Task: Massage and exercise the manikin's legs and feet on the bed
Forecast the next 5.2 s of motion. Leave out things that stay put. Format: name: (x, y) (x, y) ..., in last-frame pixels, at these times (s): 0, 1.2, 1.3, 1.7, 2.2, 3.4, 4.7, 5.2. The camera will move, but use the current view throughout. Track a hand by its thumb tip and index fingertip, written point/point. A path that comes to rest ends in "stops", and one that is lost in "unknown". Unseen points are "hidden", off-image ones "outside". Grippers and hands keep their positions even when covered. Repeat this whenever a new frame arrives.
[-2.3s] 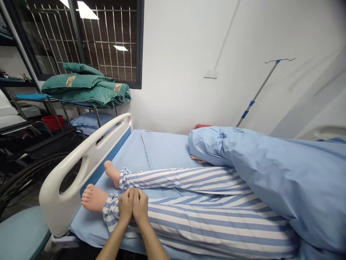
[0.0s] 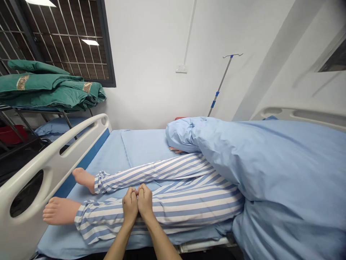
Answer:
left hand: (134, 193)/(137, 196) (147, 188)/(149, 195) (151, 188)/(152, 196) (159, 187)/(160, 191) (167, 190)/(168, 196) (185, 188)/(187, 195) (206, 183)/(206, 192) (219, 178)/(218, 188)
right hand: (142, 190)/(138, 195) (156, 193)/(154, 199) (159, 192)/(158, 197) (167, 195)/(164, 200) (175, 193)/(174, 199) (194, 188)/(194, 194) (212, 187)/(212, 193) (221, 183)/(220, 188)

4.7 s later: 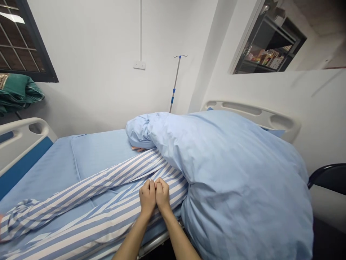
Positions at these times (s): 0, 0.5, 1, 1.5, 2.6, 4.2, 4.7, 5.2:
left hand: (153, 179)/(153, 188) (163, 172)/(162, 181) (162, 175)/(165, 184) (79, 204)/(77, 217) (10, 240)/(18, 241) (23, 237)/(24, 247) (26, 231)/(32, 237) (35, 235)/(45, 231)
right hand: (158, 181)/(157, 188) (166, 175)/(165, 180) (169, 172)/(167, 177) (167, 175)/(166, 178) (69, 204)/(74, 215) (18, 236)/(18, 249) (27, 226)/(22, 242) (17, 232)/(17, 244)

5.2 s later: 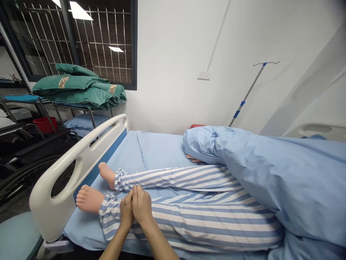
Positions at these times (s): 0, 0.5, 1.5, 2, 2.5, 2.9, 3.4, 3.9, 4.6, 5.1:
left hand: (133, 195)/(136, 196) (137, 188)/(137, 196) (140, 192)/(140, 198) (149, 189)/(149, 197) (150, 193)/(150, 200) (153, 190)/(151, 199) (159, 190)/(159, 200) (161, 193)/(160, 203) (170, 193)/(168, 204) (169, 193)/(166, 203)
right hand: (136, 189)/(133, 196) (141, 189)/(138, 196) (144, 192)/(143, 202) (152, 189)/(150, 200) (155, 188)/(153, 199) (158, 189)/(155, 199) (162, 188)/(160, 197) (166, 190)/(165, 200) (173, 189)/(172, 199) (174, 191)/(173, 201)

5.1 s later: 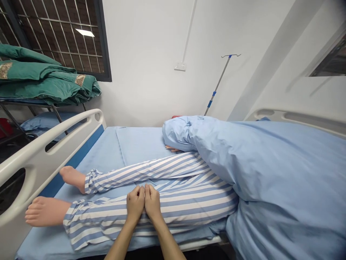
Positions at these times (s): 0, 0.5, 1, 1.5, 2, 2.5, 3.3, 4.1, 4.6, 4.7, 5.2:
left hand: (143, 186)/(140, 197) (148, 183)/(146, 194) (149, 185)/(148, 195) (152, 186)/(149, 197) (158, 186)/(157, 195) (159, 187)/(157, 198) (167, 185)/(166, 196) (175, 184)/(175, 195) (176, 187)/(177, 197) (177, 187)/(176, 198) (184, 182)/(183, 192)
right hand: (147, 184)/(146, 194) (151, 184)/(148, 193) (151, 184)/(150, 193) (157, 186)/(155, 195) (161, 185)/(159, 193) (163, 186)/(162, 196) (172, 183)/(171, 193) (180, 185)/(179, 195) (181, 182)/(183, 192) (181, 182)/(183, 192) (188, 182)/(186, 190)

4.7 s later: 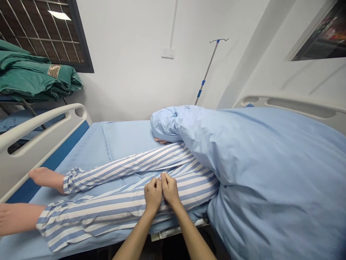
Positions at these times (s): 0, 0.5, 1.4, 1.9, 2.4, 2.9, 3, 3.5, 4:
left hand: (158, 179)/(158, 189) (165, 173)/(163, 183) (166, 173)/(166, 182) (171, 173)/(172, 182) (172, 176)/(172, 184) (178, 172)/(179, 181) (178, 173)/(178, 181) (179, 174)/(179, 183) (183, 169)/(186, 178)
right hand: (162, 174)/(164, 183) (168, 173)/(167, 181) (170, 172)/(169, 181) (175, 170)/(175, 179) (178, 170)/(179, 180) (183, 170)/(183, 179) (183, 169)/(183, 178) (184, 169)/(186, 179) (188, 170)/(188, 179)

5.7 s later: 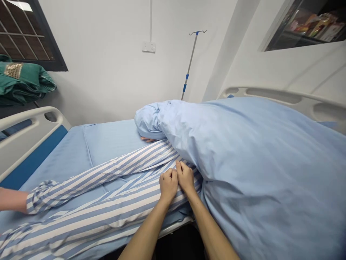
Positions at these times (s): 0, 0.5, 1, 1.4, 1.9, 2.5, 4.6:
left hand: (173, 169)/(174, 178) (144, 180)/(143, 189) (56, 211)/(58, 215) (56, 214)/(59, 217) (54, 215)/(57, 219) (42, 214)/(44, 221) (24, 209)/(34, 214)
right hand: (177, 160)/(178, 170) (178, 162)/(178, 170) (175, 164)/(178, 171) (175, 165)/(177, 172) (175, 164)/(176, 172) (141, 172)/(144, 179) (29, 213)/(24, 226)

